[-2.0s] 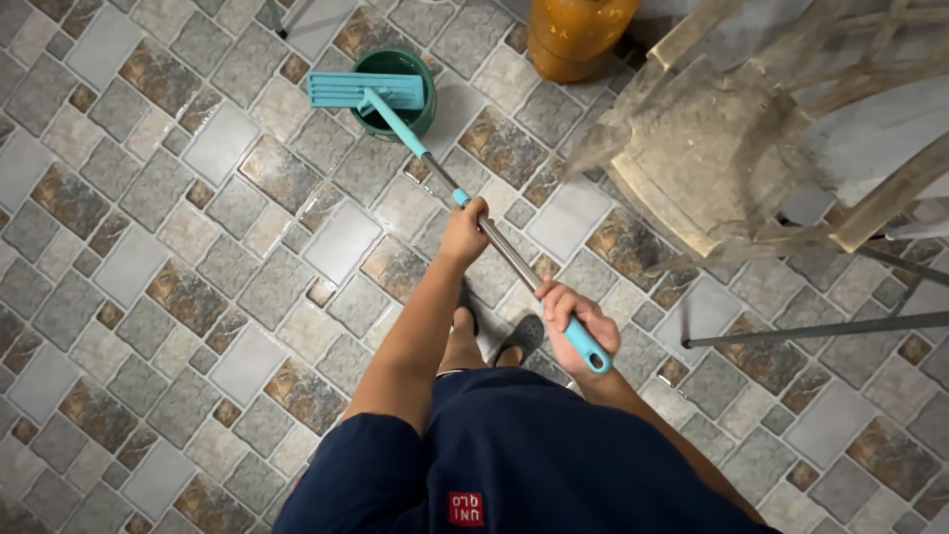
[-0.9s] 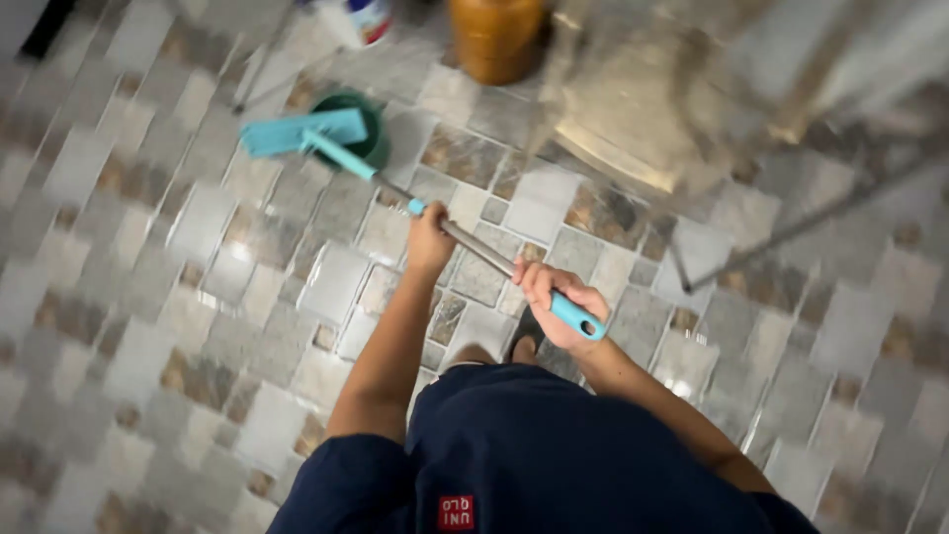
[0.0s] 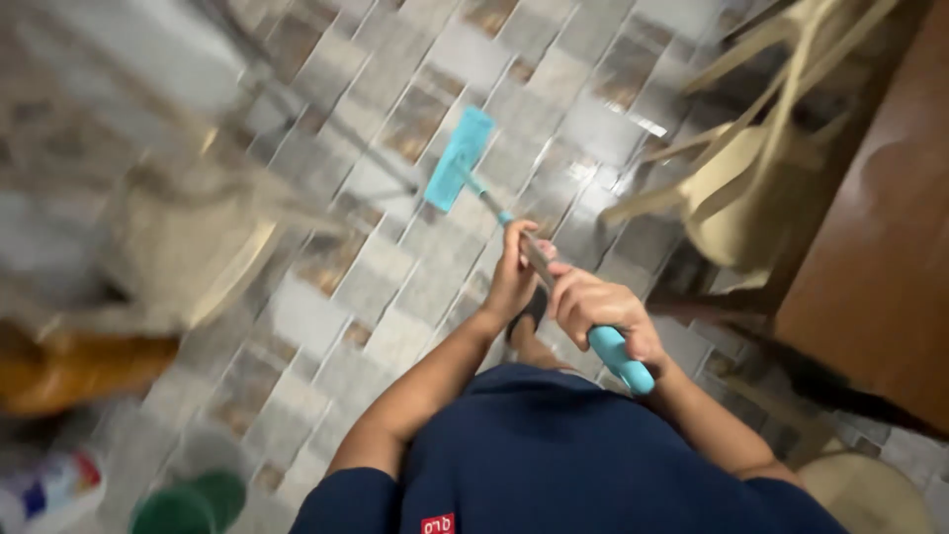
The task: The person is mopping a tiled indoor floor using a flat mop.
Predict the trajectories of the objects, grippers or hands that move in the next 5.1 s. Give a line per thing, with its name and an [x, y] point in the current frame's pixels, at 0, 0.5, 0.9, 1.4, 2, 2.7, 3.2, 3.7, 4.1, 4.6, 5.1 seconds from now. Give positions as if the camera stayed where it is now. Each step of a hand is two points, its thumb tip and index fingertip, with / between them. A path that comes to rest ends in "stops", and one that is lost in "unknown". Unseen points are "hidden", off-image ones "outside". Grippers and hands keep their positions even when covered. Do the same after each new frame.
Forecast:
turquoise flat mop with metal handle: [498, 211] [600, 453] outside outside outside outside outside outside outside outside outside
left hand: [547, 255]/[534, 228] [585, 475]/[592, 461] outside outside outside outside/[592, 524] outside outside outside outside outside
right hand: [634, 342]/[589, 345] outside outside outside outside outside outside outside outside outside outside

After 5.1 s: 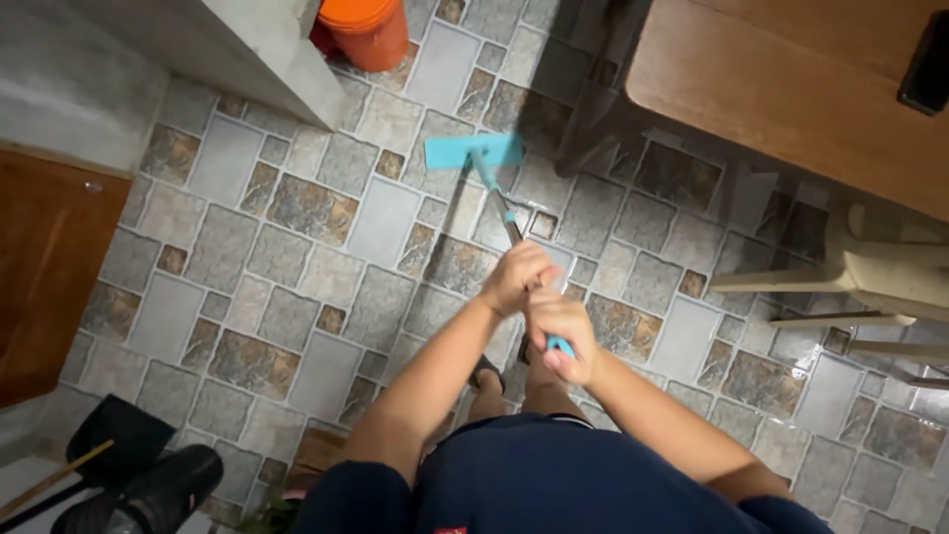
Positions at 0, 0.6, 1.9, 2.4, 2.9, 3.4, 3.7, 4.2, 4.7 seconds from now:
turquoise flat mop with metal handle: [506, 212] [508, 157] [600, 146] [607, 80] [555, 181] [492, 159] [404, 275] [278, 268] outside
left hand: [559, 272]/[539, 277] [555, 218]/[533, 227] [637, 252]/[615, 249] [627, 169]/[613, 165] [605, 271]/[591, 273] [552, 239]/[543, 238] [508, 328]/[499, 332] [384, 310]/[380, 315] outside
right hand: [546, 358]/[549, 345] [542, 271]/[538, 276] [625, 299]/[639, 293] [636, 201]/[641, 190] [614, 342]/[623, 332] [562, 290]/[568, 282] [521, 412]/[528, 395] [367, 386]/[377, 373] outside

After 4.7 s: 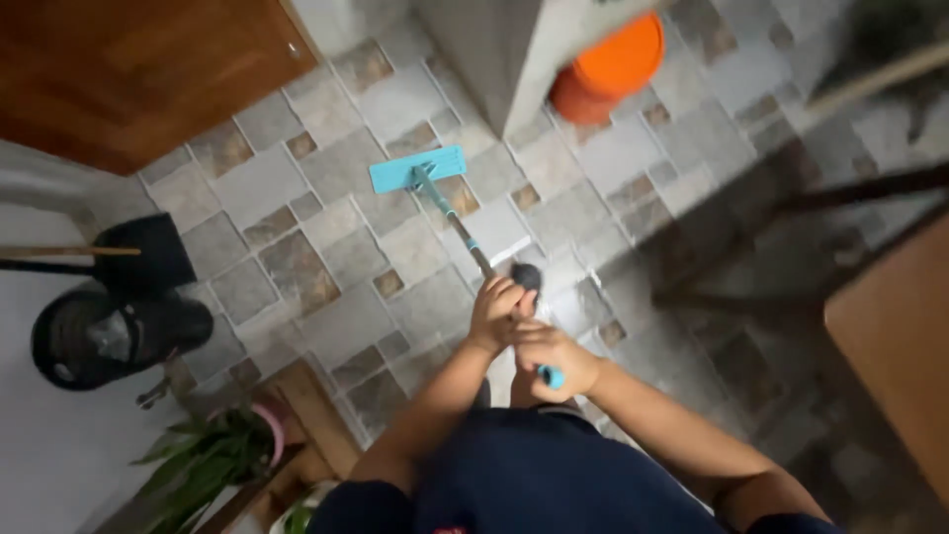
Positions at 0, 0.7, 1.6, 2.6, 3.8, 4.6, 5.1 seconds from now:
turquoise flat mop with metal handle: [464, 234] [397, 10] [296, 79] [174, 100] outside outside outside
left hand: [532, 299]/[516, 305] [467, 75]/[456, 86] [391, 118]/[383, 119] [264, 119]/[259, 126] outside outside outside
right hand: [533, 373]/[541, 364] [463, 85]/[459, 67] [389, 139]/[391, 130] [277, 145]/[270, 132] outside outside outside

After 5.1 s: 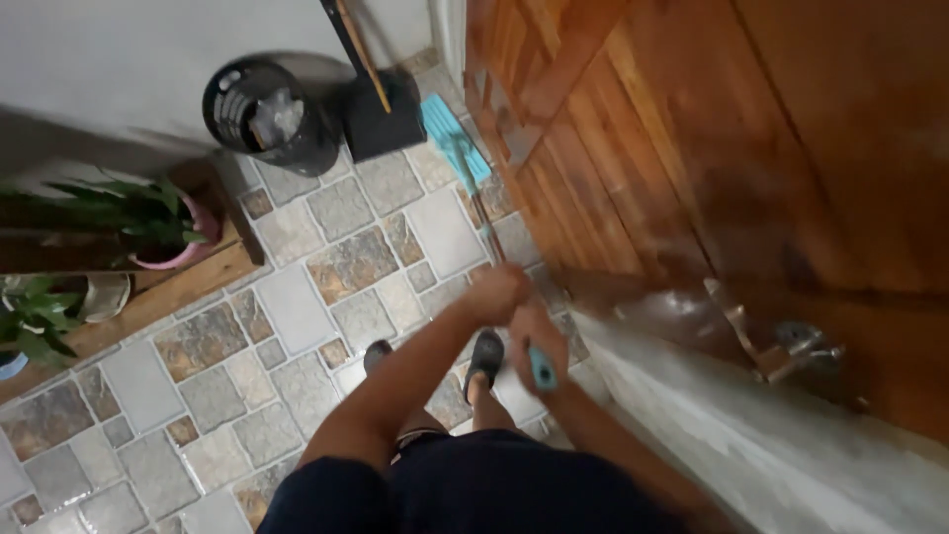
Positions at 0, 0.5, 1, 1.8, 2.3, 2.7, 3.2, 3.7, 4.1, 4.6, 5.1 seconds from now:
turquoise flat mop with metal handle: [480, 212] [455, 194] [343, 452] [100, 395] [80, 491] [61, 407] [7, 450] [42, 406] [84, 492] [48, 398] [38, 391]
left hand: [509, 306]/[515, 298] [503, 273]/[498, 262] [465, 503]/[453, 489] [207, 398]/[202, 393] [228, 519]/[209, 518] [183, 439]/[171, 437] [135, 468]/[118, 490] [174, 412]/[172, 413] [225, 529]/[223, 529] [189, 413]/[188, 415] [174, 420]/[171, 425]
right hand: [514, 316]/[515, 323] [481, 295]/[486, 298] outside [134, 483]/[138, 487] outside outside outside [105, 490]/[120, 489] outside [132, 493]/[133, 490] [128, 496]/[109, 498]

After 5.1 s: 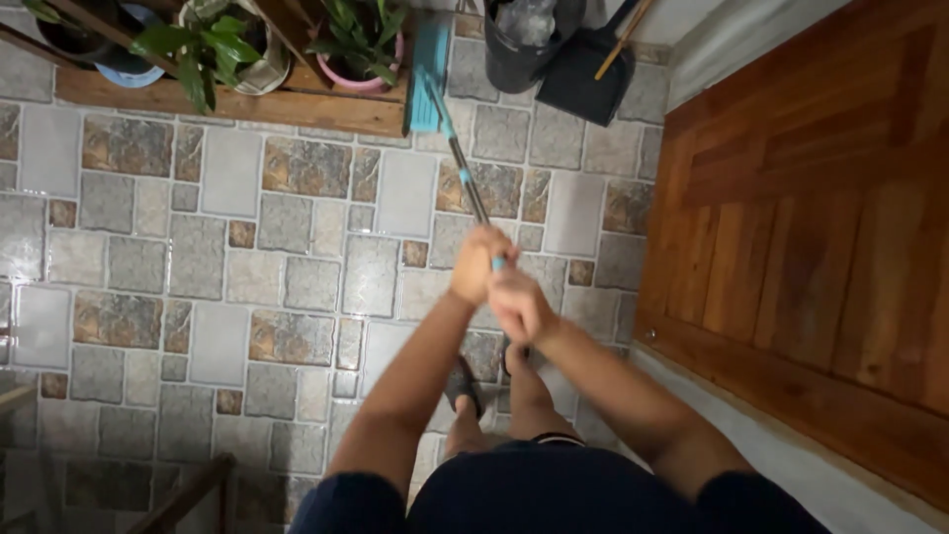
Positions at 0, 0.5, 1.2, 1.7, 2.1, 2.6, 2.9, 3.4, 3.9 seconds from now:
turquoise flat mop with metal handle: [458, 157] [488, 334] [502, 369] [519, 356] [592, 422] [477, 366] [335, 251] [153, 148] [162, 80]
left hand: [516, 256]/[507, 258] [559, 445]/[557, 427] [538, 458]/[527, 446] [574, 431]/[569, 420] [680, 486]/[664, 472] [595, 377]/[582, 377] [477, 259]/[467, 262] [300, 161]/[296, 171] [335, 64]/[331, 85]
right hand: [500, 303]/[497, 295] [541, 513]/[541, 508] outside [571, 522]/[575, 513] outside [648, 494]/[646, 472] [490, 320]/[493, 311] [285, 191]/[292, 188] [335, 74]/[329, 70]

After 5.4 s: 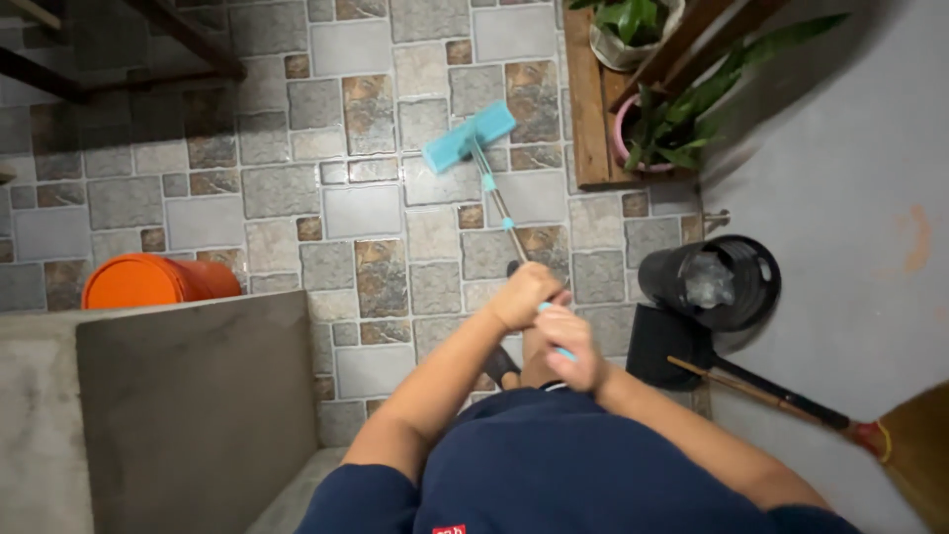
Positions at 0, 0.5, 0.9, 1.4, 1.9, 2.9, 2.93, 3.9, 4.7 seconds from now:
turquoise flat mop with metal handle: [498, 203] [479, 167] [469, 108] [471, 120] [464, 97] [452, 91] [455, 104] [444, 105] [499, 153]
left hand: [567, 299]/[552, 301] [547, 254]/[530, 257] [533, 191]/[517, 197] [536, 212]/[523, 215] [538, 186]/[527, 190] [517, 186]/[507, 186] [522, 197]/[513, 196] [512, 189]/[506, 186] [569, 238]/[556, 235]
right hand: [549, 359]/[553, 347] [515, 300]/[520, 296] [501, 218]/[510, 221] [511, 242]/[518, 241] [510, 198]/[521, 206] [486, 208]/[496, 207] [493, 220]/[502, 219] [491, 213]/[498, 213] [556, 277]/[559, 273]

